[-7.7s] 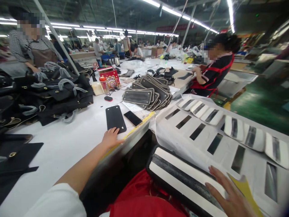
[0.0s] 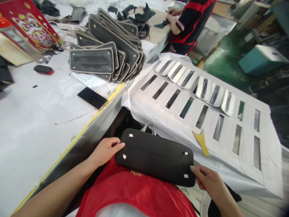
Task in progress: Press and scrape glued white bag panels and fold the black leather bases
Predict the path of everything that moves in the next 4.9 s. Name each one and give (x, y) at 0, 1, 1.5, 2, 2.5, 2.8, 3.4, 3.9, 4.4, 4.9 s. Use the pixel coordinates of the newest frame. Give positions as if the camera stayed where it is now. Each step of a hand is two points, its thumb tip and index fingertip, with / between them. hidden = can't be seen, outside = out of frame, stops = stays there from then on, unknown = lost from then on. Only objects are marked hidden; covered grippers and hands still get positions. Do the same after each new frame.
left hand: (125, 144)/(116, 151) (122, 146)/(116, 150) (121, 146)/(116, 151) (122, 145)/(116, 151) (123, 145)/(117, 150) (122, 146)/(116, 150) (121, 147)/(116, 152) (123, 147)/(116, 151) (148, 145)/(150, 131) (191, 153)/(188, 149)
right hand: (189, 165)/(197, 178) (185, 166)/(194, 178) (185, 166)/(194, 179) (186, 164)/(196, 177) (186, 164)/(195, 177) (185, 165)/(194, 178) (186, 166)/(195, 180) (187, 166)/(197, 177) (192, 168)/(195, 178) (196, 168)/(200, 182)

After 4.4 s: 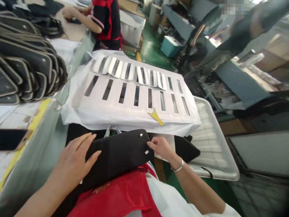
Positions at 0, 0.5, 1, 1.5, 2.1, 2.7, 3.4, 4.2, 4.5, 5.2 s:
black leather base panel with four studs: (113, 157) (118, 156) (120, 154) (118, 155) (116, 154) (116, 155) (115, 156) (112, 157) (112, 155) (105, 158)
left hand: (98, 151)/(97, 136) (143, 132)/(143, 130) (145, 133)/(143, 130) (146, 134)/(143, 131) (147, 134)/(147, 129) (148, 151)/(152, 145) (148, 158)/(155, 152) (72, 158)/(67, 160) (71, 159)/(67, 166) (68, 158)/(67, 166)
right hand: (148, 142)/(153, 148) (150, 141)/(156, 148) (149, 141)/(154, 148) (149, 142)/(155, 148) (157, 149)/(157, 158) (153, 153)/(155, 162) (154, 159)/(159, 166) (113, 146)/(111, 132) (82, 159)/(77, 147) (78, 158)/(78, 144)

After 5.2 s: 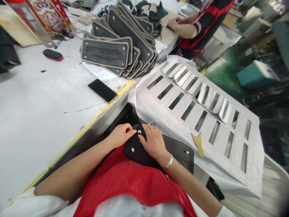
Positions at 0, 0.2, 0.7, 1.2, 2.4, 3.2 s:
left hand: (137, 130)/(132, 134) (140, 131)/(131, 136) (137, 129)/(132, 134) (133, 133)/(126, 137) (128, 140)/(127, 142) (134, 138)/(126, 144)
right hand: (140, 135)/(142, 125) (140, 134)/(144, 124) (140, 134)/(144, 125) (135, 132)/(142, 127) (143, 137)/(146, 125) (143, 148)/(147, 131)

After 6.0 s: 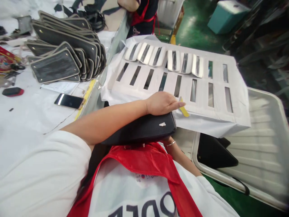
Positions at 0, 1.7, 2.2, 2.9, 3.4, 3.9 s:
black leather base panel with four studs: (138, 128) outside (22, 128) (106, 133) (110, 132) (101, 131)
black handbag body with white-striped bottom: (135, 142) (21, 172) (43, 172) (72, 171) (87, 175) (81, 181)

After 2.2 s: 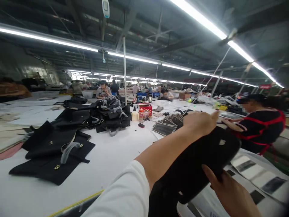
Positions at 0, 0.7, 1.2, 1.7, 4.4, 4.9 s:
black leather base panel with four studs: (196, 166) outside outside (226, 208) hidden hidden
black handbag body with white-striped bottom: (174, 187) (192, 210) outside outside hidden hidden
black handbag body with gold clasp and wrapped handles: (56, 160) (56, 160) (56, 160) (56, 160) (56, 160) (65, 156)
left hand: (222, 113)/(207, 121) (211, 183)/(201, 186) outside/(206, 214) (209, 208)/(203, 211) (130, 153)/(130, 148) (74, 147)/(71, 147)
right hand: (210, 176)/(206, 170) outside outside outside unknown

